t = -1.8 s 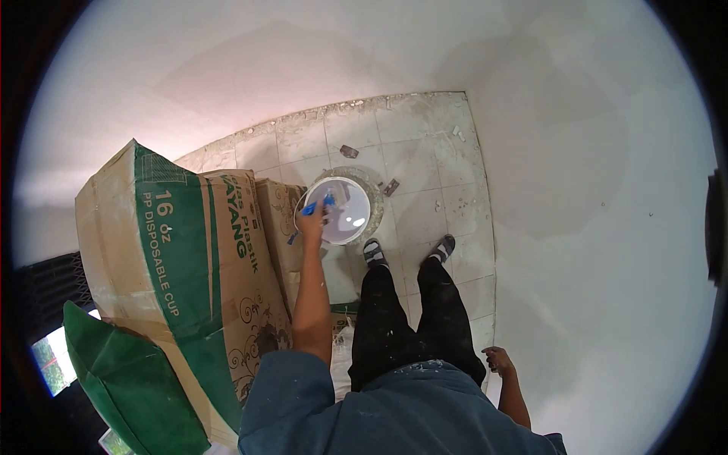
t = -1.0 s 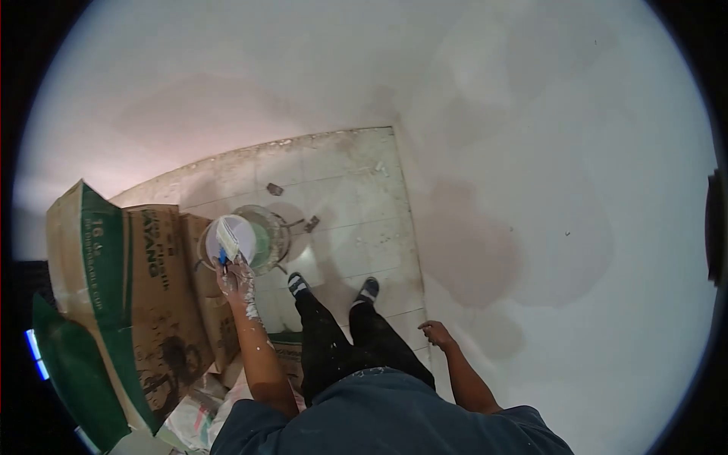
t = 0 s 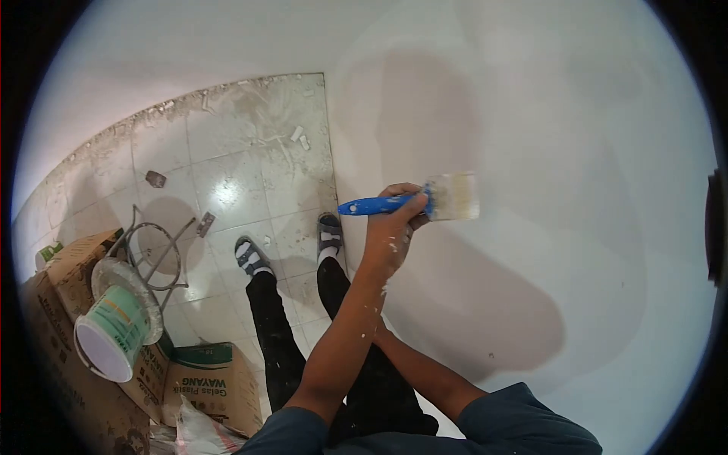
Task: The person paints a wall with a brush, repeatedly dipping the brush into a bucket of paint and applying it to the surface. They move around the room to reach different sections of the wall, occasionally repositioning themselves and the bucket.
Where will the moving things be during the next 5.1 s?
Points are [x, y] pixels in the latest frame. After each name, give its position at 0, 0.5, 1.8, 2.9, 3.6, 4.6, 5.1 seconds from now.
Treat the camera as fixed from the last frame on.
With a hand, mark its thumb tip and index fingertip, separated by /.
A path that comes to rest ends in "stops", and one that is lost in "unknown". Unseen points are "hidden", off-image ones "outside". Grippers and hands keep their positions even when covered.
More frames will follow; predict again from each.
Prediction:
blue-handled paintbrush: [419, 201] [443, 223] [353, 163] [382, 123] [348, 146] [356, 167] [380, 200]
left hand: [418, 195]/[412, 187] [456, 224]/[451, 219] [356, 162]/[358, 162] [386, 119]/[385, 121] [359, 145]/[358, 144] [367, 169]/[366, 168] [393, 205]/[393, 206]
right hand: [349, 325]/[353, 305] [353, 309]/[359, 287] [358, 298]/[363, 282] [358, 294]/[364, 275] stops

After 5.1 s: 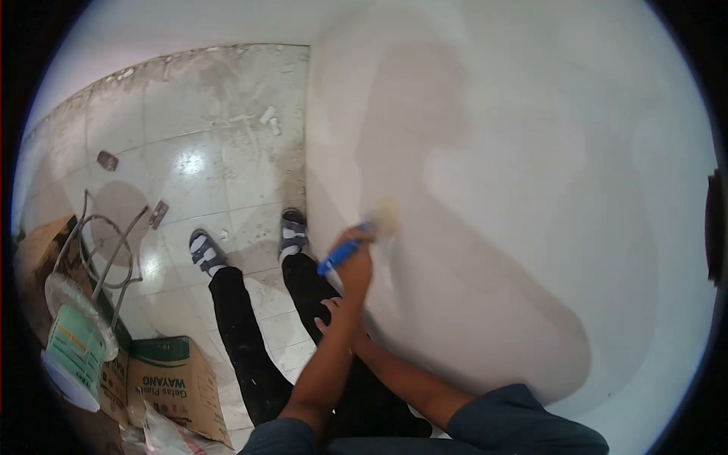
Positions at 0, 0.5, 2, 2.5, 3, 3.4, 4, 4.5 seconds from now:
blue-handled paintbrush: [362, 233] [444, 290] [370, 151] [341, 128] [343, 144] [692, 249] [155, 417] outside
left hand: [378, 242]/[377, 243] [440, 304]/[444, 296] [371, 158]/[370, 153] [358, 131]/[358, 129] [355, 141]/[352, 142] [697, 251]/[695, 248] [167, 415]/[159, 412] outside
right hand: [320, 319]/[328, 301] [315, 327]/[323, 308] [323, 321]/[332, 302] [318, 323]/[328, 303] [316, 327]/[325, 308] [323, 339]/[332, 321] [336, 418]/[338, 406] [307, 450]/[307, 445]

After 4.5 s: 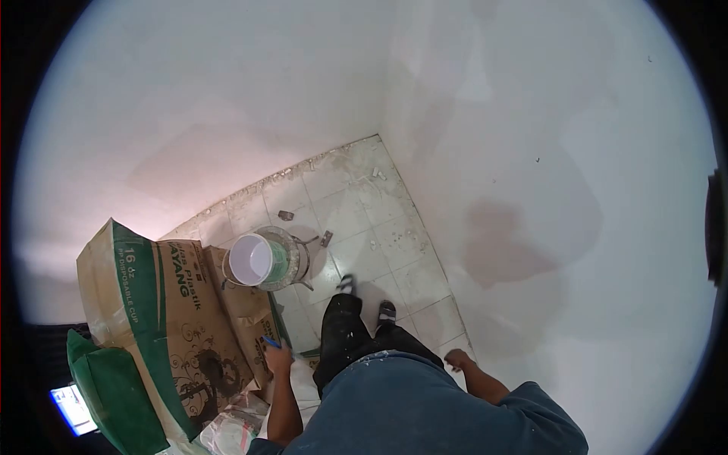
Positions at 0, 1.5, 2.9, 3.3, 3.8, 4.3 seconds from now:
blue-handled paintbrush: [273, 344] [238, 256] [221, 260] [221, 271] [255, 266] [270, 249]
left hand: [281, 339]/[276, 347] [237, 256]/[236, 256] [213, 264]/[217, 264] [211, 280]/[215, 280] [250, 285]/[259, 282] [259, 269]/[266, 264]
right hand: [444, 359]/[446, 360] [392, 403]/[393, 403] [418, 372]/[417, 370] [423, 330]/[421, 330] [320, 275]/[324, 280] [269, 261]/[273, 268]

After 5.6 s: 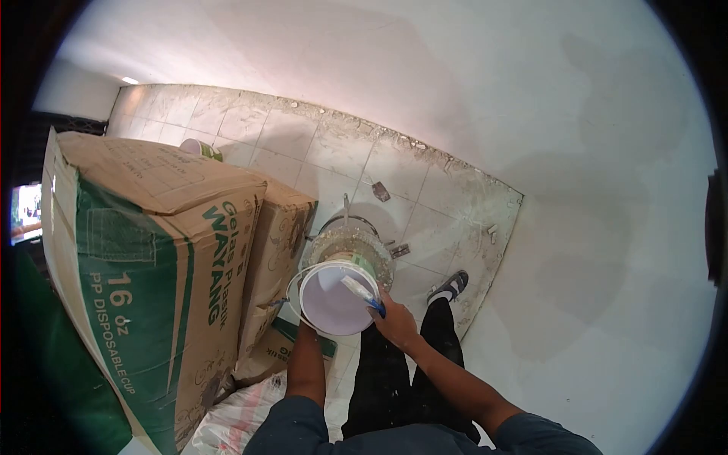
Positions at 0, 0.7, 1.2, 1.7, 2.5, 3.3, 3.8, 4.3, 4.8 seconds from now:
blue-handled paintbrush: [369, 297] [431, 247] [495, 225] [521, 247] [622, 311] [691, 264] [670, 255] [654, 262] [670, 257]
green and white paint bucket: [339, 295] [398, 238] [466, 210] [491, 218] stops
round metal-legged stool: [350, 241] [405, 198] [455, 174] [472, 207] stops
left hand: [313, 289]/[314, 280] [356, 221]/[356, 212] [421, 188]/[419, 185] [394, 226]/[388, 224] [610, 316]/[609, 309] [695, 256]/[693, 259] [677, 261]/[676, 249] [664, 263]/[662, 260] [680, 261]/[678, 261]
right hand: [372, 310]/[383, 283] [432, 263]/[444, 245] [490, 240]/[500, 231] [511, 252]/[513, 250] [630, 321]/[616, 295] unknown

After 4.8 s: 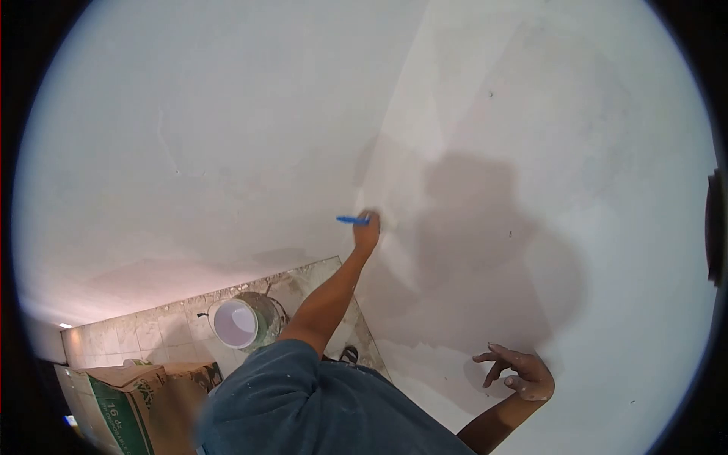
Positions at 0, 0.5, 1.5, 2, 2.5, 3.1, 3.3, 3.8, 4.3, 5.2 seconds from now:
blue-handled paintbrush: [361, 221] [387, 178] outside [397, 145] [383, 213] [377, 142] [370, 159] [369, 161] [389, 101] [381, 230]
left hand: [384, 204]/[384, 206] [400, 165]/[403, 175] [469, 1]/[473, 10] [414, 138]/[417, 147] [399, 201]/[403, 206] [390, 131]/[395, 135] [387, 145]/[388, 148] [383, 150]/[389, 153] [403, 93]/[410, 97] [398, 220]/[405, 225]

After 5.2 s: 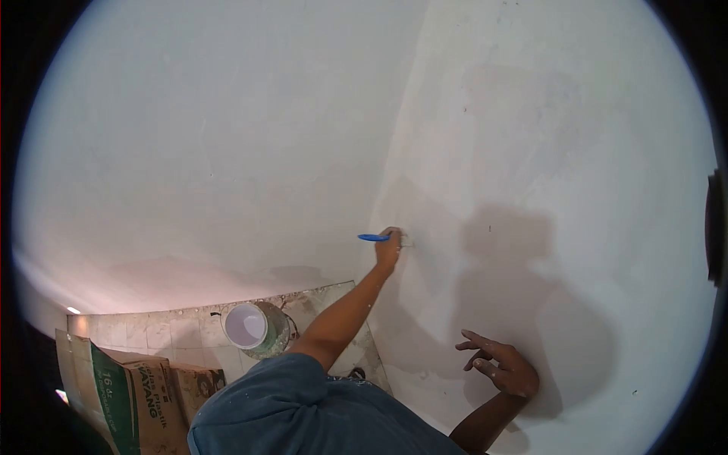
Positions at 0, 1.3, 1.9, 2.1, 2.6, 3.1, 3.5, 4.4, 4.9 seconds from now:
blue-handled paintbrush: [383, 238] [237, 322] [243, 320] [244, 319] [234, 318] [240, 322] [230, 318] [219, 309] [285, 263]
left hand: [399, 229]/[405, 234] [239, 317]/[239, 320] [245, 319]/[243, 318] [246, 319]/[244, 318] [234, 318]/[234, 317] [239, 320]/[240, 320] [222, 318]/[225, 319] [209, 303]/[215, 301] [289, 255]/[291, 257]
right hand: [476, 365]/[468, 332] [367, 407]/[369, 410] [359, 435]/[362, 429] [370, 443]/[370, 436] [367, 443]/[370, 439] [359, 446]/[359, 444] [354, 446]/[352, 444] [353, 389]/[353, 383] [427, 337]/[424, 319]

